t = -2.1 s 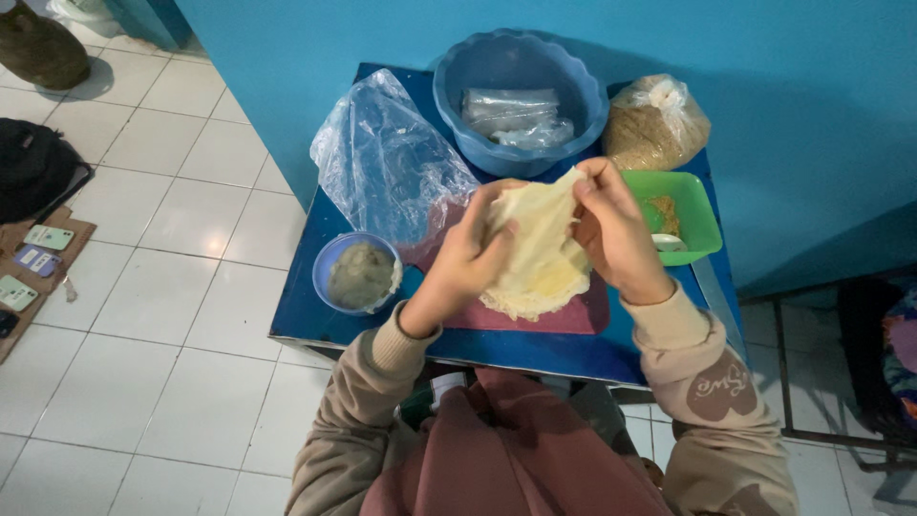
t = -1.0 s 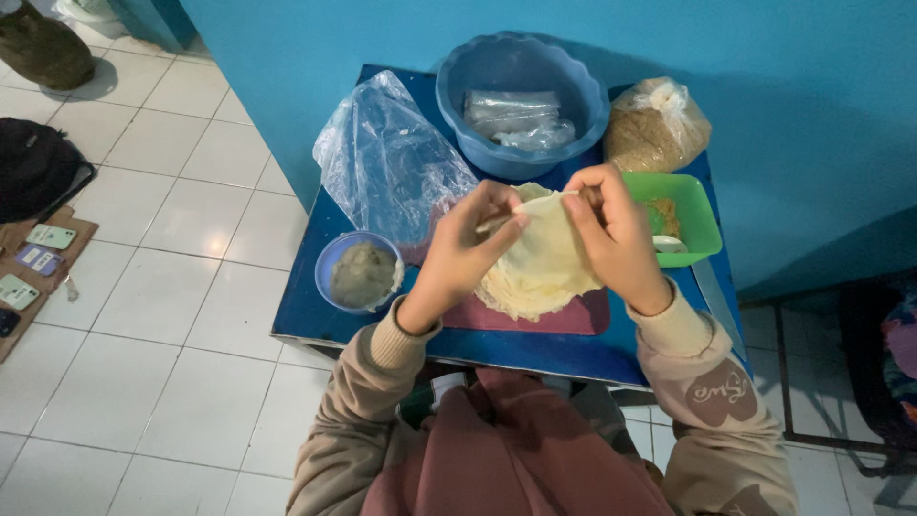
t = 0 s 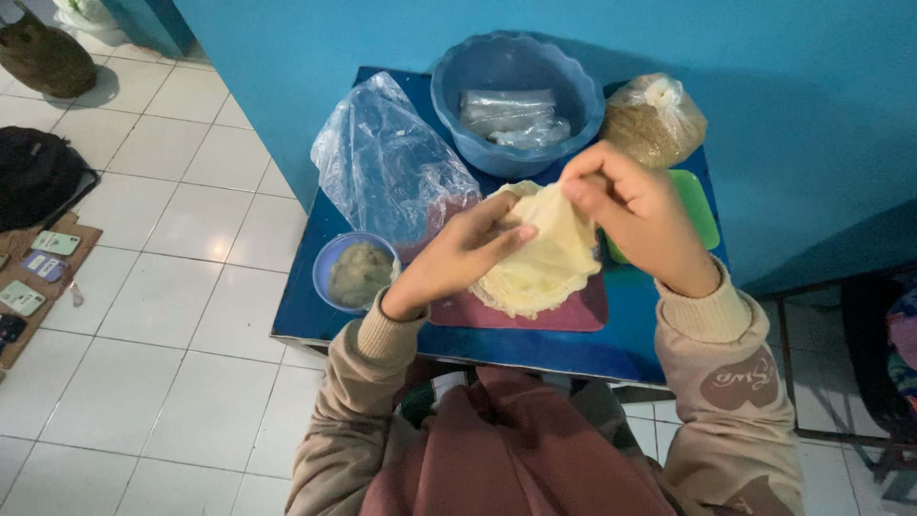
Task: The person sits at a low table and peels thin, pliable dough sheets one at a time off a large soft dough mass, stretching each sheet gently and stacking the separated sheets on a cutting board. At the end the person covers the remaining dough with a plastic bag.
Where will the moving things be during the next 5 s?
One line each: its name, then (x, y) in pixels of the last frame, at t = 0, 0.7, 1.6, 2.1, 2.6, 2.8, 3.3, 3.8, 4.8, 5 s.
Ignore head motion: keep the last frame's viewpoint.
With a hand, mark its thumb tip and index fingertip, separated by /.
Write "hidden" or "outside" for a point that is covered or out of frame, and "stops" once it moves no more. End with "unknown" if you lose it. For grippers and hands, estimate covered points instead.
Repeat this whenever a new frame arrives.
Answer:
thin pale dough sheet: (547, 244) (535, 240) (527, 237) (527, 235) (515, 233) (515, 233) hidden hidden hidden hidden
ragged stack of dough sheets: (527, 272) (527, 272) (527, 272) (527, 272) (527, 272) (527, 272) (525, 250) stops
left hand: (531, 230)/(531, 213) (504, 214)/(520, 197) (487, 223)/(488, 189) (494, 230)/(504, 205) (526, 283)/(513, 274) (506, 257)/(512, 223) (517, 295)/(508, 224) (510, 304)/(512, 235) (503, 297)/(503, 238) (504, 289)/(454, 221)
right hand: (572, 189)/(572, 189) (572, 229)/(549, 220) (584, 238)/(556, 201) (569, 243)/(557, 206) (531, 263)/(516, 218) (530, 262)/(518, 221) (518, 319)/(505, 241) (538, 285)/(520, 244) (537, 305)/(507, 248) (544, 297)/(514, 245)

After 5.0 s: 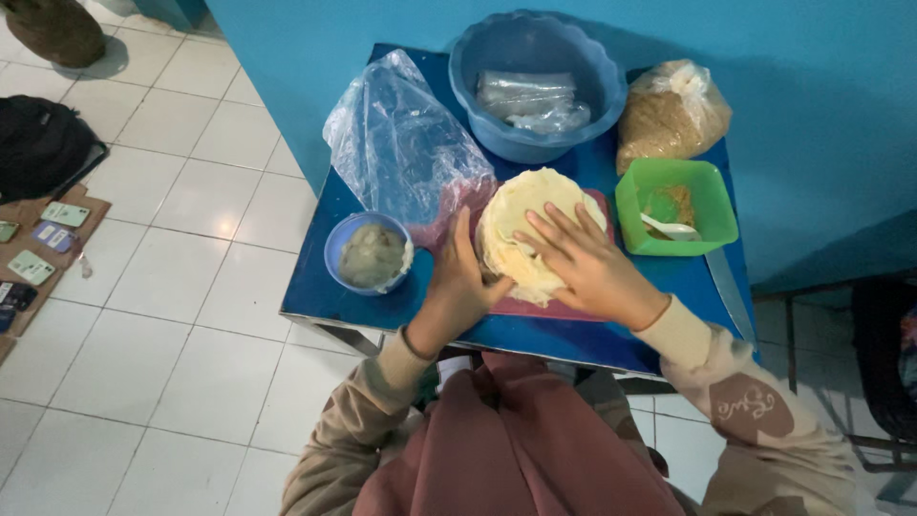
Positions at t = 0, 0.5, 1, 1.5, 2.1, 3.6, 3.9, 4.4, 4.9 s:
ragged stack of dough sheets: (539, 232) (614, 185) (646, 191) (545, 258) stops
smooth round yellow dough mass: hidden (539, 251) (517, 218) (508, 178) (559, 186) (508, 149) (514, 141) (499, 157) (529, 127)
large clear plastic bag: (404, 145) (404, 145) (404, 145) (404, 145) (404, 145) (382, 111) (406, 100) (457, 118) (553, 174)
left hand: (512, 276)/(463, 206) (529, 240)/(500, 223) (484, 214)/(461, 153) (476, 177)/(447, 94) (480, 201)/(485, 188) (527, 206)/(545, 176) (561, 195)/(545, 145) (609, 230)/(627, 205) (613, 306)/(615, 258)
right hand: (552, 286)/(524, 232) (647, 194)/(634, 162) (651, 220)/(648, 190) (591, 228)/(568, 187) (603, 196)/(576, 179) (550, 170)/(526, 158) (542, 194)/(521, 169) (529, 195)/(512, 168) (555, 165)/(536, 144)

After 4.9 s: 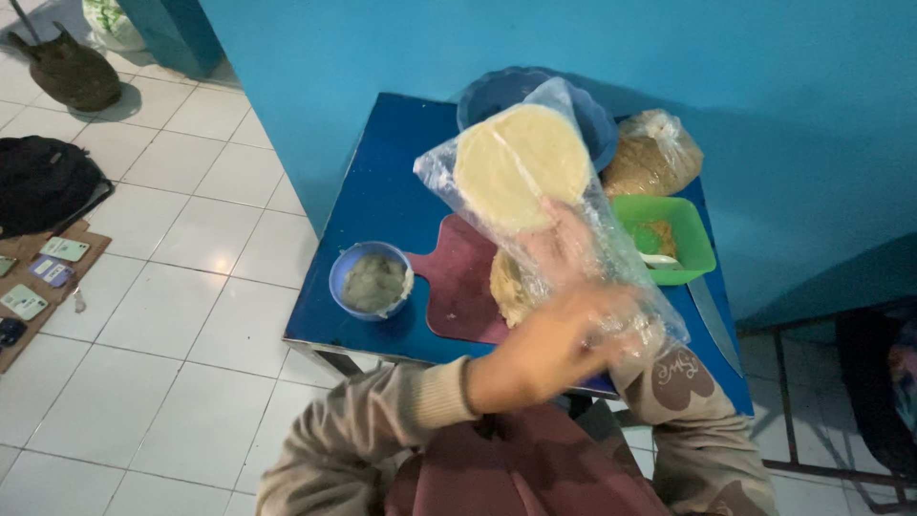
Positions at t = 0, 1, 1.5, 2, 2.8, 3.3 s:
smooth round yellow dough mass: (521, 168) (459, 138) (495, 161) (535, 182) (398, 130) (436, 157)
large clear plastic bag: (545, 208) (506, 185) (485, 160) (536, 162) (388, 123) (432, 149)
left hand: (606, 335)/(606, 289) (480, 213)/(468, 170) (520, 236)/(512, 200) (498, 217)/(511, 207) (389, 99)/(372, 83) (445, 155)/(461, 185)
right hand: (546, 203)/(528, 183) (577, 286)/(558, 250) (502, 267)/(504, 222) (589, 184)/(564, 155) (587, 234)/(570, 209) (557, 273)/(543, 271)

